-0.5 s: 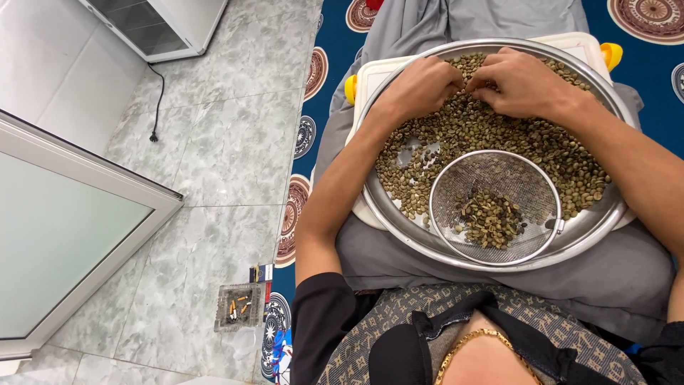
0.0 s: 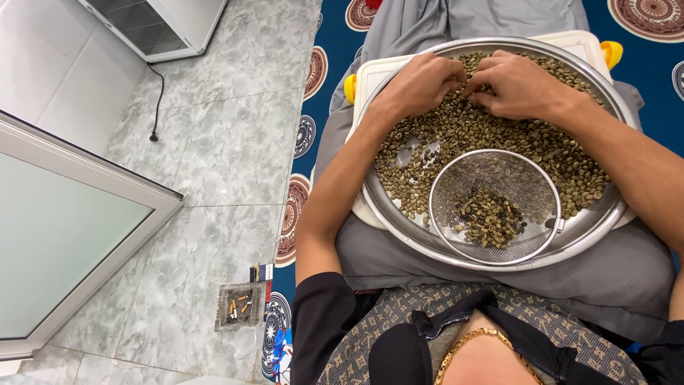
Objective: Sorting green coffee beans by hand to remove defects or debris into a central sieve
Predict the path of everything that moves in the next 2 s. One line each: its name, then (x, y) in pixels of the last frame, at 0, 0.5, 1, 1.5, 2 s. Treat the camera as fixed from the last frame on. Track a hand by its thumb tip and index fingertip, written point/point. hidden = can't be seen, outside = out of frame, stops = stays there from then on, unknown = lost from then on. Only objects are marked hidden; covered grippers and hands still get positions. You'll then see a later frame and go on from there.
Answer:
dark defective coffee bean: (462, 83) (500, 158) hidden hidden hidden
left hand: (451, 82)/(460, 84) (498, 156)/(502, 143) (428, 96)/(437, 103) (448, 75)/(449, 84) (494, 144)/(495, 152)
right hand: (475, 100)/(473, 97) (473, 120)/(472, 114) (474, 101)/(474, 95) (475, 102)/(473, 97) (497, 76)/(497, 71)

